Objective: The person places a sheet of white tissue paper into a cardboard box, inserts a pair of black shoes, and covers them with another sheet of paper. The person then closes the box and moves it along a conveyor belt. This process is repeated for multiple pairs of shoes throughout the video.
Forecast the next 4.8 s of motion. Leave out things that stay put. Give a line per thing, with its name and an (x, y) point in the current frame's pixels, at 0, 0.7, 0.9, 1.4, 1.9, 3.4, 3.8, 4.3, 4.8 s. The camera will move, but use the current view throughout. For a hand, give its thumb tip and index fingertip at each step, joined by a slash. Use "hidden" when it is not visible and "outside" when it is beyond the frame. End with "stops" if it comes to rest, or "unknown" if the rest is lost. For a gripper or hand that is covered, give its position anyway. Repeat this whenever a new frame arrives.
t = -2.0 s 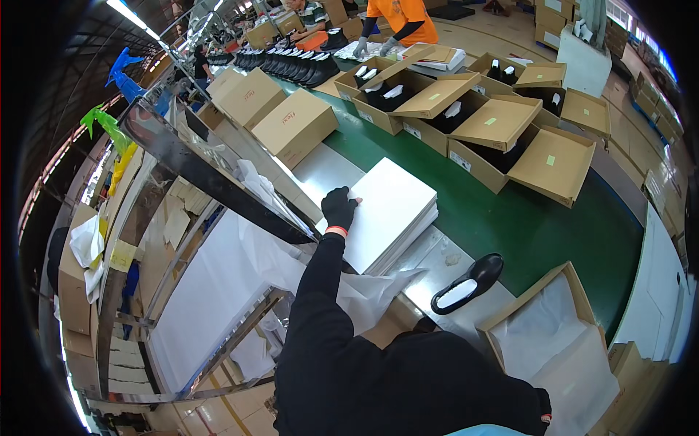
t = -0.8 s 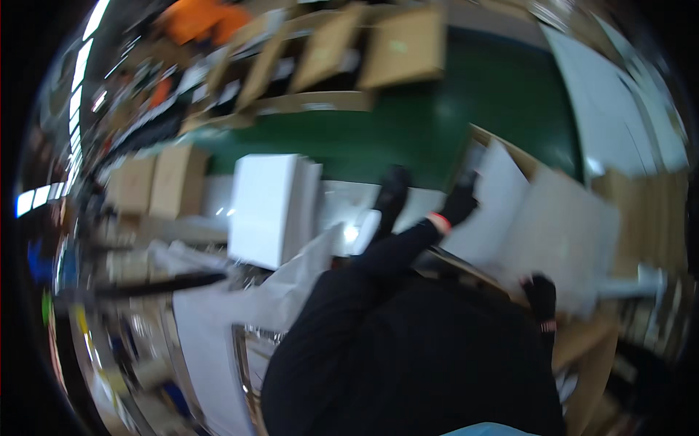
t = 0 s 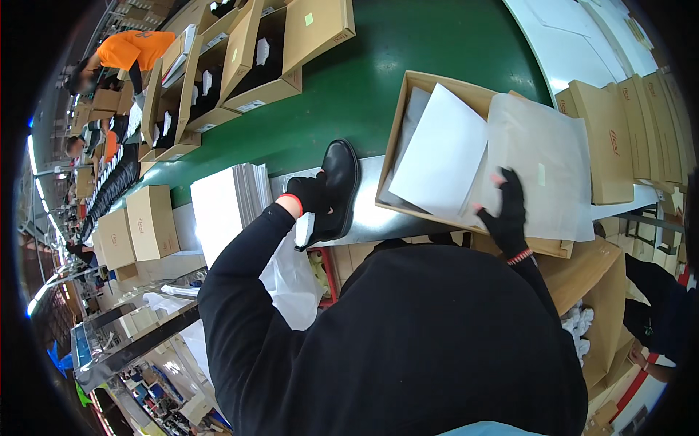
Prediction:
white divider sheet: (442, 153) (451, 156) (444, 150) (450, 157) (460, 109) (460, 109) (460, 109) hidden hidden
white tissue paper: (535, 166) (529, 177) (528, 179) (527, 180) (522, 183) (463, 156) (422, 162) (417, 137) (427, 146)
black ankle boot: (333, 194) (337, 177) (337, 177) (337, 177) (325, 196) hidden hidden hidden hidden
left hand: (331, 214)/(320, 172) (426, 157)/(422, 139) (414, 148)/(412, 125) (422, 160)/(419, 137) (322, 217)/(320, 189) (398, 162)/(400, 136) (361, 142)/(337, 138) (371, 177)/(359, 140) (401, 207)/(391, 202)

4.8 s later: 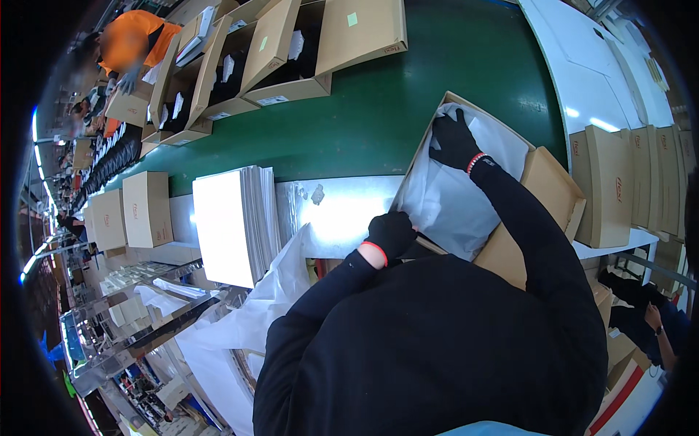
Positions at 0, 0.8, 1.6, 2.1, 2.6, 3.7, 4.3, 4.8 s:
cardboard shoe box: (481, 194) (497, 197) (453, 209) (452, 209) (461, 199) (635, 198) (638, 207) (638, 207)
white tissue paper: (461, 185) (411, 218) (411, 218) (411, 218) hidden hidden hidden hidden
cardboard shoe box: (317, 52) (317, 52) (317, 52) (317, 52) (317, 52) (317, 52) (332, 44) (363, 43)
left hand: (414, 230)/(404, 223) (408, 206)/(403, 192) (359, 201)/(364, 167) (375, 180)/(397, 185) (413, 220)/(399, 173) (553, 267)/(570, 238) (328, 105)/(318, 88) (365, 87)/(372, 79)
right hand: (431, 150)/(435, 130) (558, 271)/(561, 269) (527, 263)/(541, 263) (510, 281)/(531, 237) (507, 230)/(508, 222) (612, 218)/(632, 206) (471, 225)/(474, 198) (474, 224)/(477, 199)

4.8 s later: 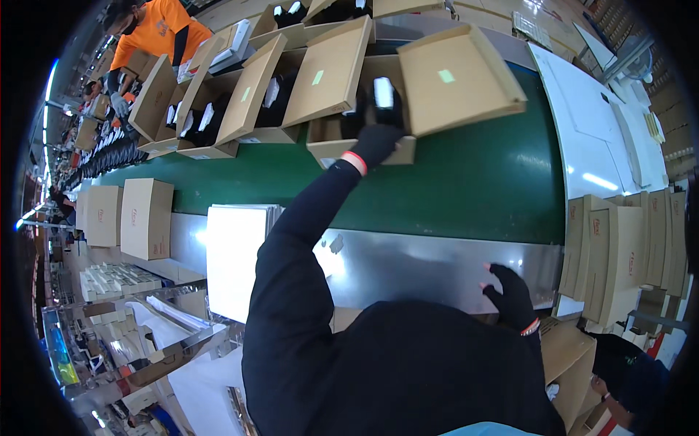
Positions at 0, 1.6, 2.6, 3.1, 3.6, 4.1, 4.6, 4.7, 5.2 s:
cardboard shoe box: (399, 104) (495, 251) (507, 306) stops
black ankle boot: (353, 114) (320, 227) (315, 257) stops
black ankle boot: (386, 104) (354, 241) (361, 250) stops
white tissue paper: hidden (224, 420) outside (361, 369) (493, 226) (405, 230) (423, 206) (437, 206) (481, 229)
left hand: (392, 146)/(400, 139) (343, 268)/(321, 238) outside (353, 398)/(334, 334) (330, 232)/(333, 161) (168, 236)/(159, 130) (268, 213)/(259, 188) (285, 215)/(279, 189) (360, 156)/(364, 133)
right hand: (484, 288)/(489, 266) (460, 306)/(457, 292) (405, 310)/(386, 289) (431, 300)/(416, 273) (501, 282)/(594, 252) (547, 190)/(580, 162) (619, 177)/(621, 162) (628, 183)/(632, 172) (666, 256)/(670, 245)

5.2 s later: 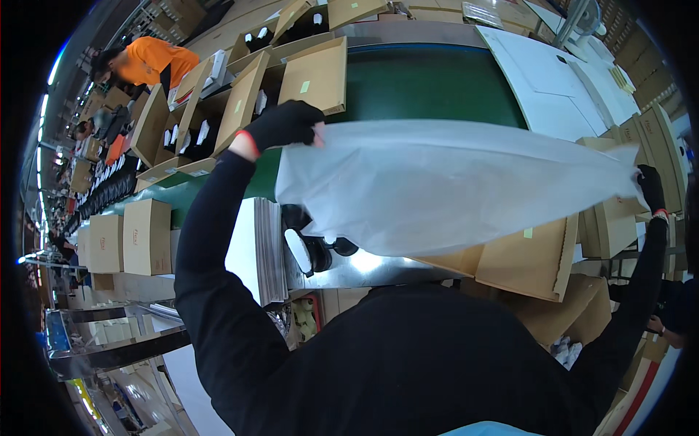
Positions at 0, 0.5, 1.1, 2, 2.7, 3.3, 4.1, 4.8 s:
black ankle boot: (306, 249) (306, 249) (306, 249) (306, 249) (306, 249) (306, 249) (306, 249) (283, 261)
white tissue paper: (442, 183) (473, 171) (469, 183) (473, 188) (483, 196) (494, 204) (476, 210) (485, 204)
left hand: (313, 125)/(314, 109) (310, 183)/(312, 176) (382, 202)/(367, 191) (365, 199)/(382, 209) (398, 206)/(395, 195) (394, 228)/(393, 211) (307, 284)/(275, 261) (217, 265)/(218, 245)
right hand: (644, 170)/(645, 159) (598, 266)/(601, 236) (523, 209)/(541, 179) (503, 188)/(520, 164) (502, 211)/(517, 185) (455, 216)/(465, 175) (453, 236)/(436, 199) (435, 220)/(423, 189)

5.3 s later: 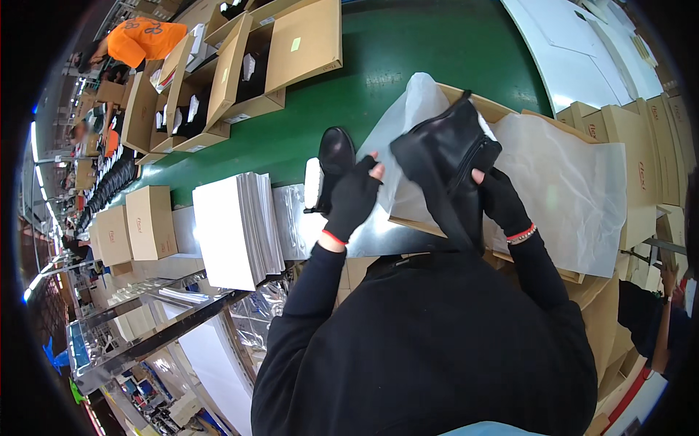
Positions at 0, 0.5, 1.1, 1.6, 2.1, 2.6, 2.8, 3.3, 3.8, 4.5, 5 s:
white tissue paper: (530, 185) (516, 190) (518, 202) (522, 198) (510, 204) (493, 203) (490, 200) (497, 198) (498, 204) (526, 216) (538, 229)
white divider sheet: hidden hidden hidden hidden hidden hidden hidden (218, 235) (218, 242) (351, 158) (476, 184)
left hand: (381, 170)/(376, 156) (399, 206)/(406, 179) (403, 203)/(410, 177) (404, 210)/(405, 186) (377, 159)/(367, 156) (419, 207)/(422, 184) (409, 225)/(418, 213) (406, 225)/(414, 212) (225, 213)/(195, 222) (306, 145)/(296, 121) (455, 165)/(451, 133)
right hand: (474, 172)/(461, 166) (468, 155)/(457, 151) (467, 169)/(457, 165) (463, 157)/(454, 156) (433, 257)/(426, 241) (531, 196)/(526, 188) (588, 160)/(601, 136) (468, 204)/(479, 142) (458, 216)/(475, 171) (485, 211)/(513, 174) (565, 255)/(593, 250)

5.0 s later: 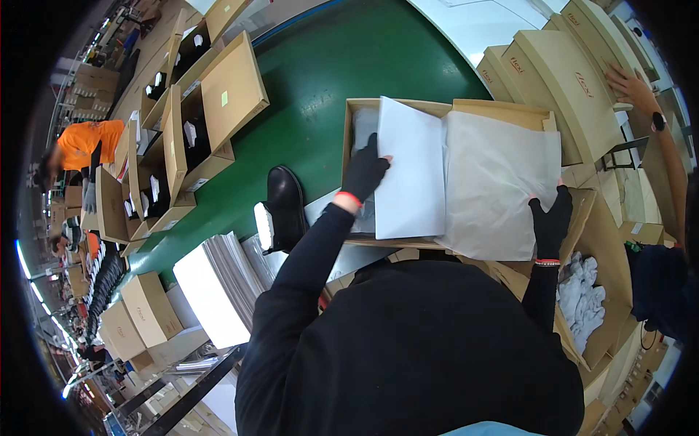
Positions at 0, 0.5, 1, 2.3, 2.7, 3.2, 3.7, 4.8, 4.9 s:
cardboard shoe box: (439, 174) (439, 174) (441, 174) (469, 175) (407, 179) (404, 170) (416, 148) (587, 59) (587, 59)
black ankle boot: (282, 210) (286, 213) (318, 194) hidden hidden hidden hidden hidden hidden
white tissue paper: (500, 185) (485, 178) (490, 187) (411, 166) (390, 177) hidden hidden hidden hidden
left hand: (388, 160)/(373, 132) (290, 228)/(272, 204) (297, 201)/(299, 180) (396, 190)/(370, 149) (349, 184)/(356, 172) (371, 210)/(348, 176) (353, 190)/(363, 170) (267, 123)/(253, 121) (272, 93)/(253, 96)
right hand: (534, 198)/(560, 180) (517, 191)/(529, 191) (556, 186)/(536, 183) (561, 185)/(574, 185) (517, 218)/(495, 178) (467, 194)/(475, 185) (482, 181)/(476, 180) (473, 117)/(479, 88) (414, 159)/(407, 126)

